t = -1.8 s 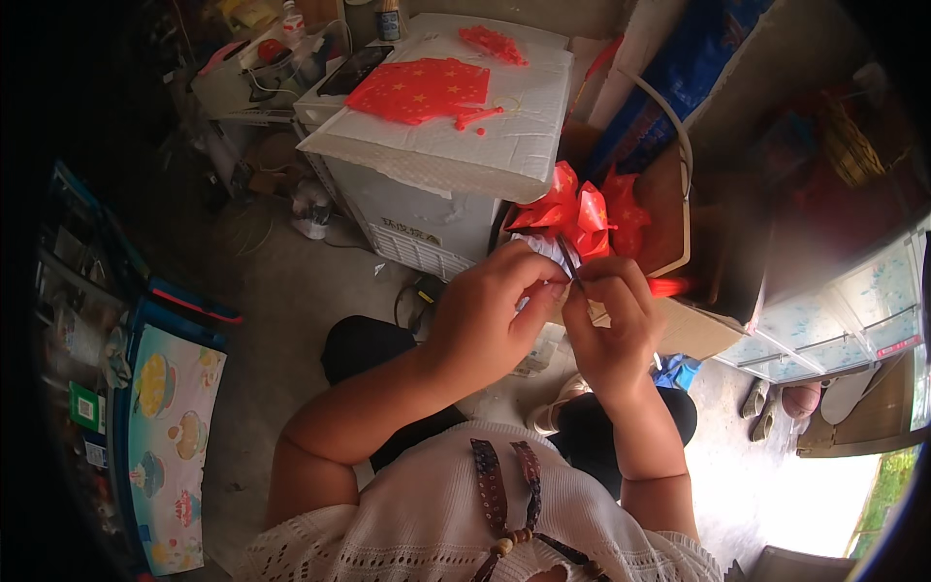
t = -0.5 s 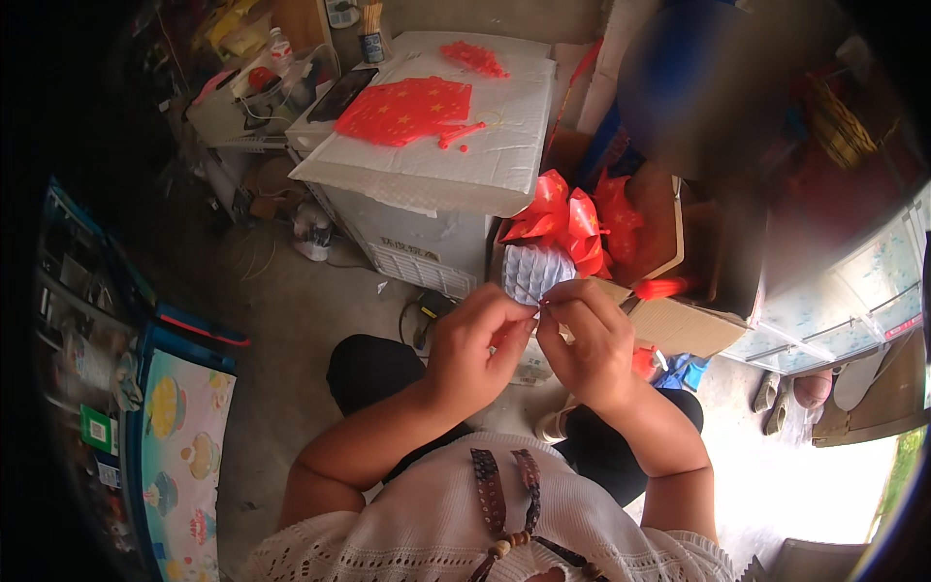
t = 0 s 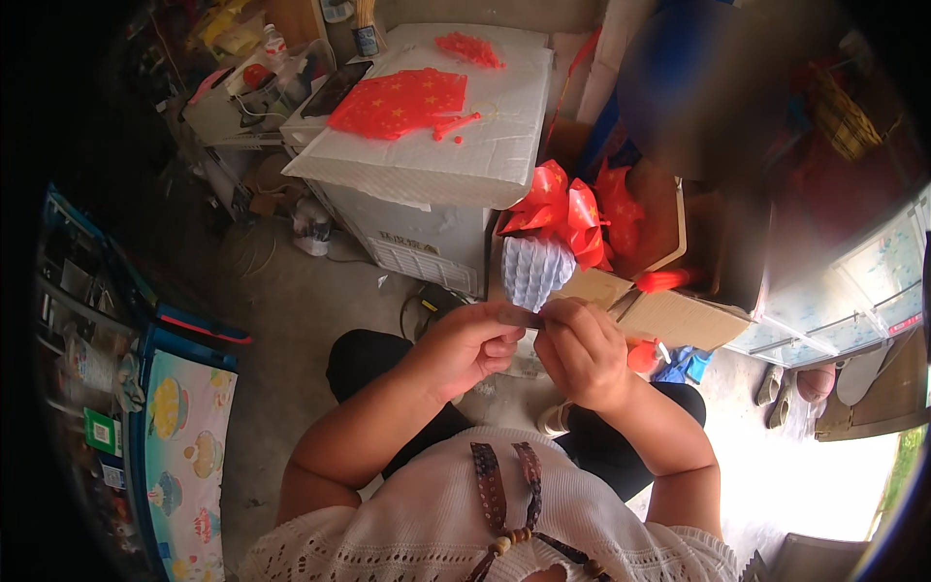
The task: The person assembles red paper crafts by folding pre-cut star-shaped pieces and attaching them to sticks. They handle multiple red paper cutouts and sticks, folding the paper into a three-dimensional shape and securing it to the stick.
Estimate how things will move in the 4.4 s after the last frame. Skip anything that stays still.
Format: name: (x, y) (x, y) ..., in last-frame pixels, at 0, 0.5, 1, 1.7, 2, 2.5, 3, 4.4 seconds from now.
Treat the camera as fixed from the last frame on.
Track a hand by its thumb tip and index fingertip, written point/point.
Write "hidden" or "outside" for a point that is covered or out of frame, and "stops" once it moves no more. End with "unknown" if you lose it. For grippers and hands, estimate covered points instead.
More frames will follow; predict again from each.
flat metal blade: (524, 319) (556, 290) (562, 300) (551, 301) (550, 286) (571, 286) (569, 280) (561, 286)
left hand: (516, 315)/(531, 318) (530, 319)/(531, 312) (531, 317)/(530, 314) (522, 318)/(524, 319) (530, 317)/(523, 316) (528, 300)/(535, 322) (534, 318)/(528, 313) (527, 316)/(534, 304)
right hand: (547, 333)/(549, 326) (557, 318)/(566, 319) (557, 327)/(568, 332) (550, 329)/(560, 331) (555, 307)/(564, 311) (561, 313)/(570, 313) stops

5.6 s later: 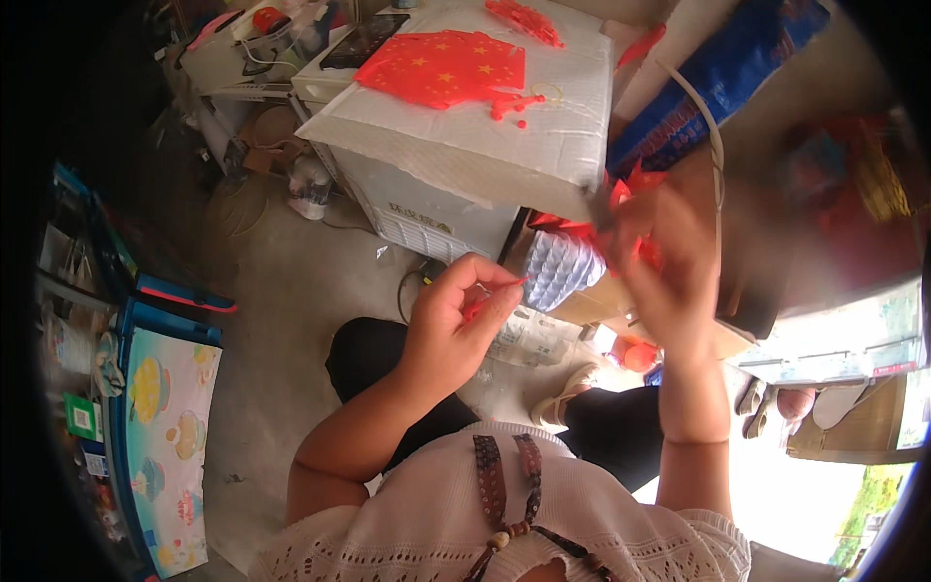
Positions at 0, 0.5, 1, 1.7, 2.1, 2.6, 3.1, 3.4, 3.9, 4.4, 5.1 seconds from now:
flat metal blade: (598, 207) (627, 349) (640, 357) (590, 373) (665, 172) (551, 64) stops
small red plastic pin: (502, 290) (587, 347) (596, 356) (587, 391) (567, 356) (502, 310) (529, 308) (562, 334) (572, 338) (568, 342) (544, 350)
left hand: (517, 291)/(510, 287) (590, 353)/(583, 346) (600, 361)/(598, 354) (588, 394)/(583, 387) (562, 365)/(577, 351) (496, 317)/(510, 312) (519, 320)/(540, 299) (559, 347)/(574, 322) (566, 354)/(571, 338) (561, 357)/(567, 340) (541, 367)/(549, 352)
right hand: (611, 241)/(614, 240) (611, 357)/(625, 357) (621, 366)/(636, 365) (580, 391)/(589, 397) (664, 194)/(660, 183) (560, 74)/(560, 71) (729, 274)/(730, 276) (667, 323)/(666, 302) (662, 307)/(663, 303) (653, 309)/(650, 296) (620, 313)/(620, 303)

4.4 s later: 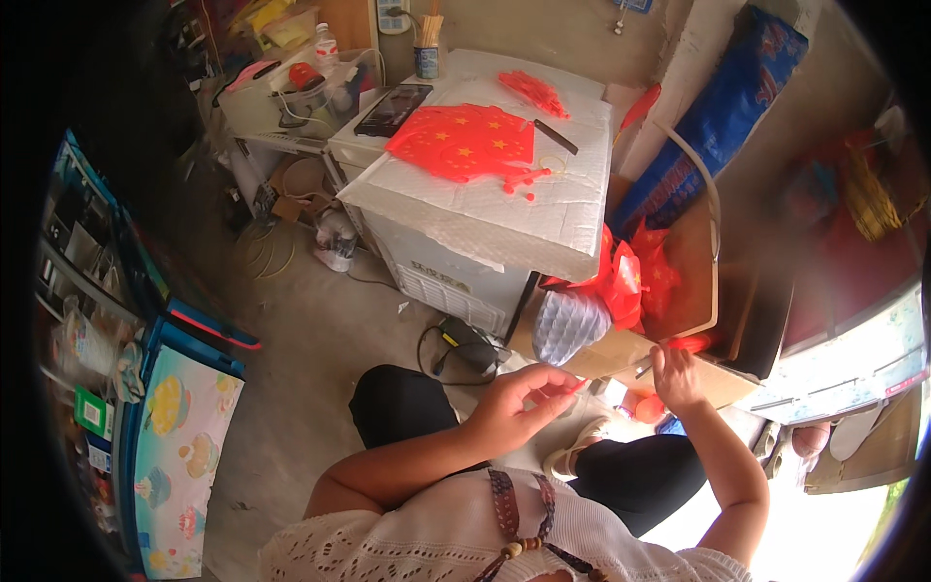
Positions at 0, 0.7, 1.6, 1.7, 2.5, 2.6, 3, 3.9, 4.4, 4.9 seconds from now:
small red plastic pin: (573, 387) (551, 393) (498, 363) (497, 364) (412, 140) (426, 137) (393, 102) hidden hidden hidden
red star-printed pinwheel cutout: (463, 141) (463, 141) (463, 140) (464, 141) (474, 101) (477, 96) (509, 21) (510, 33) (511, 21) outside
red star-printed pinwheel cutout: hidden hidden hidden hidden (469, 117) (474, 111) (498, 25) (510, 19) (526, 7) outside
thin red plastic stick: hidden (617, 358) (639, 356) stops
left hand: (567, 400)/(573, 386) (548, 408)/(556, 396) (496, 374)/(499, 365) (493, 375)/(496, 366) (410, 148)/(427, 152) (419, 141)/(431, 143) (397, 115)/(406, 120) (487, 60)/(476, 36) (450, 36)/(443, 25) (453, 15)/(445, 16)
right hand: (659, 360)/(656, 348) (625, 363)/(624, 354) (519, 129)/(540, 138) (518, 123)/(535, 134) (526, 85)/(518, 87) (527, 77)/(518, 79) (542, 50)/(533, 50) (545, 72)/(534, 73) (575, 54)/(566, 57) (615, 16)/(611, 0)

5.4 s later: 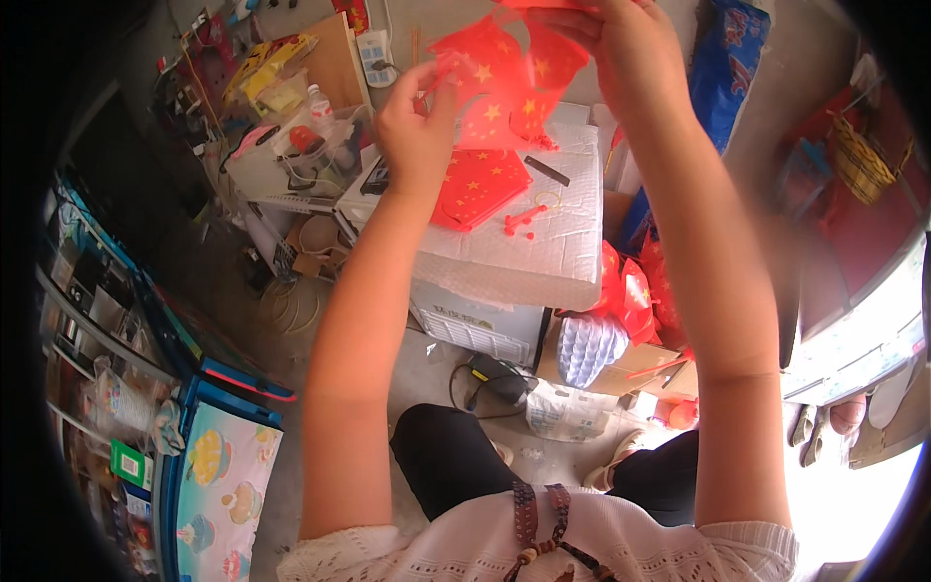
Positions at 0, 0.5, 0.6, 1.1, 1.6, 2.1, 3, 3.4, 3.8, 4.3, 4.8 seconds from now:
small red plastic pin: hidden hidden hidden hidden (446, 127) (501, 148) hidden hidden hidden hidden hidden
red star-printed pinwheel cutout: (545, 17) (574, 15) (592, 5) (600, 54) (590, 75) (523, 114) (508, 185) (491, 234) (501, 225) (536, 222) (518, 241)
red star-printed pinwheel cutout: (499, 90) (515, 100) (490, 94) (477, 168) (453, 213) stops
left hand: (457, 77)/(445, 69) (435, 88)/(426, 81) (430, 95)/(425, 91) (435, 138)/(430, 145) (440, 127)/(440, 123) (494, 153)/(487, 140) (514, 197)/(540, 181) (514, 207)/(532, 169) (521, 220)/(531, 177) (527, 230)/(524, 185) (510, 248)/(512, 209)
right hand: outside outside outside (648, 31)/outside (631, 112)/(592, 29) (613, 187)/(551, 94) (631, 270)/(593, 287) (609, 260)/(610, 250) (593, 238)/(599, 265) (566, 264)/(572, 248) (565, 284)/(567, 270)

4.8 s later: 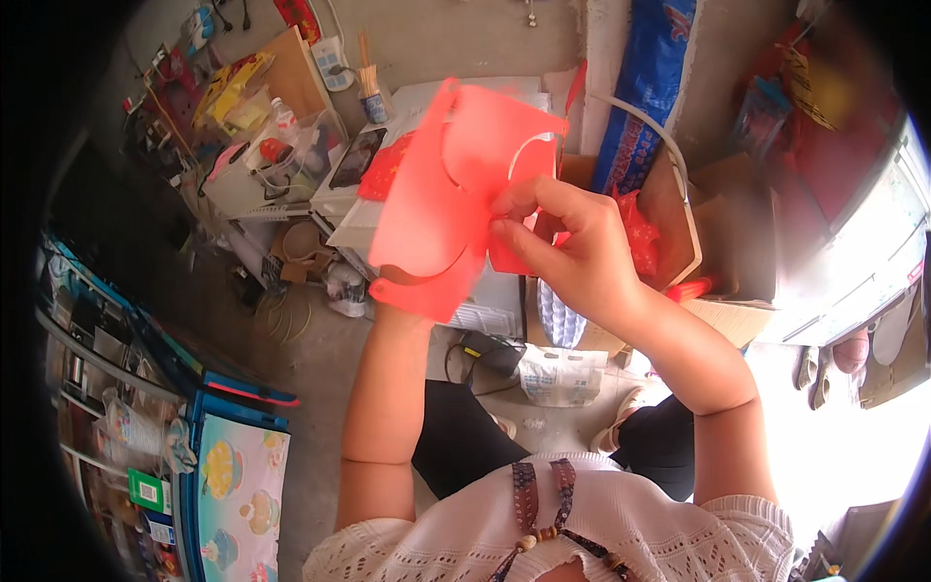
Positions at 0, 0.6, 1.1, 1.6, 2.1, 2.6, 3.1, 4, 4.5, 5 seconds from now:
red star-printed pinwheel cutout: (458, 196) (463, 184) (453, 198) (498, 191) (484, 191) (486, 190) (484, 176) (513, 187) stops
left hand: (453, 205)/(453, 173) (510, 303)/(468, 192) (452, 236)/(450, 199) (460, 222)/(482, 194) (486, 237)/(485, 188) (451, 288)/(485, 192) (509, 274)/(476, 205) (507, 242)/(497, 200) (509, 250)/(501, 204) (509, 252)/(503, 204)
right hand: (505, 227)/(504, 213) (510, 203)/(519, 193) (516, 209)/(520, 195) (542, 303)/(538, 293) (566, 220)/(562, 231) (528, 217)/(536, 233) (504, 226)/(505, 244) (569, 247)/(569, 233) (565, 235)/(558, 211) (573, 238)/(564, 218)

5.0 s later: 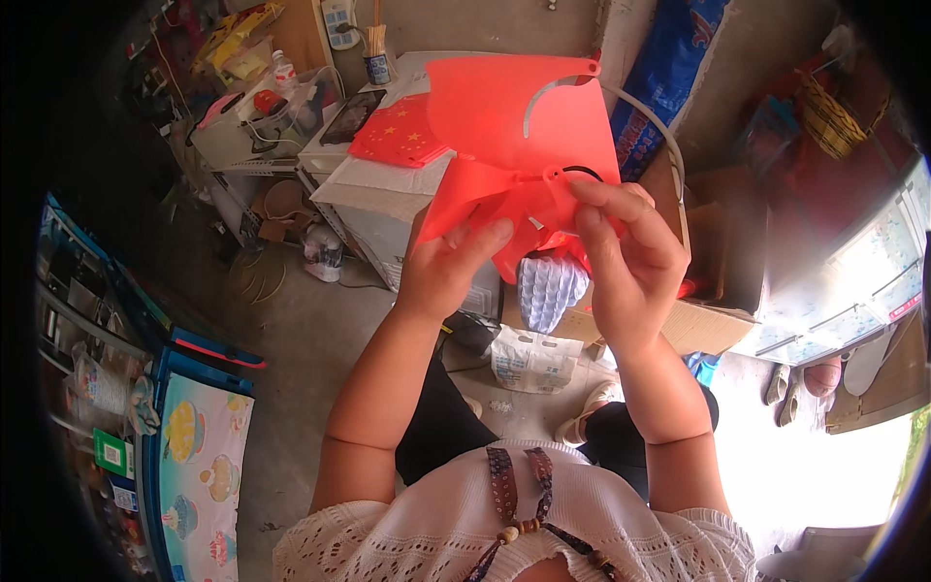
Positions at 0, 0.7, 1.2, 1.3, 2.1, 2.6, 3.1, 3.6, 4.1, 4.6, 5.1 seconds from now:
red star-printed pinwheel cutout: (521, 160) (529, 165) (516, 172) (510, 166) (512, 175) (521, 174) (515, 174) (527, 186) (542, 189) (507, 223) (400, 265)
left hand: (504, 223)/(503, 173) (530, 289)/(486, 166) (500, 228)/(482, 178) (499, 214)/(485, 178) (497, 190)/(482, 160) (508, 197)/(500, 170) (493, 196)/(499, 170) (515, 212)/(516, 181) (540, 219)/(529, 182) (499, 258)/(487, 220) (390, 288)/(381, 258)
right hand: (575, 215)/(569, 193) (527, 212)/(529, 191) (517, 224)/(526, 209) (516, 225)/(524, 210) (556, 250)/(553, 229) (553, 231)/(549, 214) (574, 233)/(566, 204) (610, 252)/(602, 230) (587, 231)/(583, 222) (530, 264)/(531, 251) (501, 175)/(493, 162)

